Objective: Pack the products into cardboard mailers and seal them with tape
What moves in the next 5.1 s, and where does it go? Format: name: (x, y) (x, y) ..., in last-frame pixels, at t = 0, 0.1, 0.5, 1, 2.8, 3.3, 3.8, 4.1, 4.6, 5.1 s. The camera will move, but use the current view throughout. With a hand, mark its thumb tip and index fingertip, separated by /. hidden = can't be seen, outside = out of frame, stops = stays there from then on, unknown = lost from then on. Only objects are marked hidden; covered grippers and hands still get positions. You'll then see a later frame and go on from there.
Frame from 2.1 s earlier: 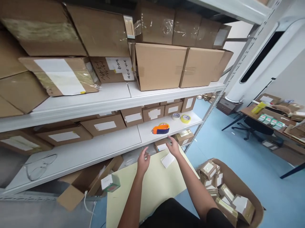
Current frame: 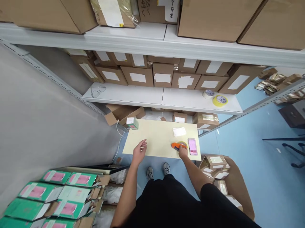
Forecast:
left hand: (146, 145)/(146, 140) (147, 146)/(147, 142) (150, 146)/(147, 141) (120, 177)/(116, 169) outside outside outside unknown

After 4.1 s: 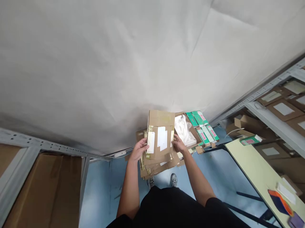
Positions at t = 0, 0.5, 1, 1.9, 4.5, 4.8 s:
brown cardboard mailer with white labels: (160, 136) (204, 137) (264, 162) (277, 153) (276, 157) (275, 155)
left hand: (150, 146)/(150, 139) (188, 142)/(188, 131) (242, 156)/(241, 146) (265, 143)/(262, 140) (270, 150)/(266, 148) (269, 149)/(264, 147)
right hand: (172, 142)/(172, 135) (219, 154)/(218, 144) (283, 189)/(281, 179) (290, 174)/(291, 171) unknown

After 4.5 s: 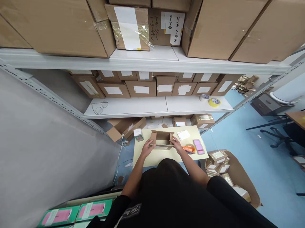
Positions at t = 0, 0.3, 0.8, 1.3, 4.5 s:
orange and blue tape dispenser: (189, 149) (189, 149) (189, 149) (189, 149) (171, 146)
left hand: (155, 144)/(153, 139) (154, 142)/(152, 139) (157, 140)/(153, 130) (154, 139)/(154, 138) unknown

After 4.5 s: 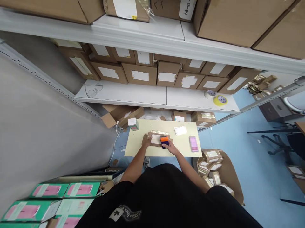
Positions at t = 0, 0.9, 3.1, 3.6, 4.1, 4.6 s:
orange and blue tape dispenser: (165, 141) (162, 141) (159, 139) (158, 138) (179, 142) (181, 142)
right hand: (163, 144)/(163, 141) (160, 145)/(161, 141) (159, 139)/(165, 141) (158, 139)/(164, 140) (178, 143)/(185, 144) (178, 143)/(183, 143)

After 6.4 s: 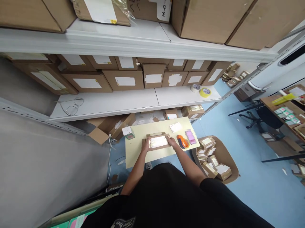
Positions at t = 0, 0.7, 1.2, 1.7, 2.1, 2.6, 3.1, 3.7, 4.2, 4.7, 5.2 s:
brown cardboard mailer with white labels: (158, 141) (156, 141) (159, 136) (159, 134) (160, 139) (158, 135) (158, 136) (160, 139) (159, 148) (146, 174) (119, 227)
right hand: (167, 135)/(167, 139) (165, 142)/(165, 139) unknown

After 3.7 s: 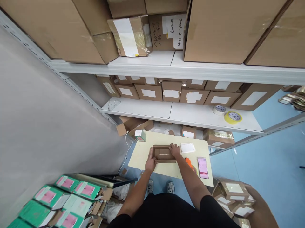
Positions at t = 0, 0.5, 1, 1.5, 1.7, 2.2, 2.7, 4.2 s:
brown cardboard mailer with white labels: (164, 153) (158, 162) (134, 179) (92, 210) outside outside outside outside
left hand: (157, 163)/(158, 162) (152, 172)/(151, 171) (131, 194)/(131, 194) outside outside outside outside outside
right hand: (170, 148)/(170, 146) (168, 155)/(168, 149) (135, 170)/(134, 163) (92, 200)/(90, 192) (69, 222)/(63, 216) outside outside outside

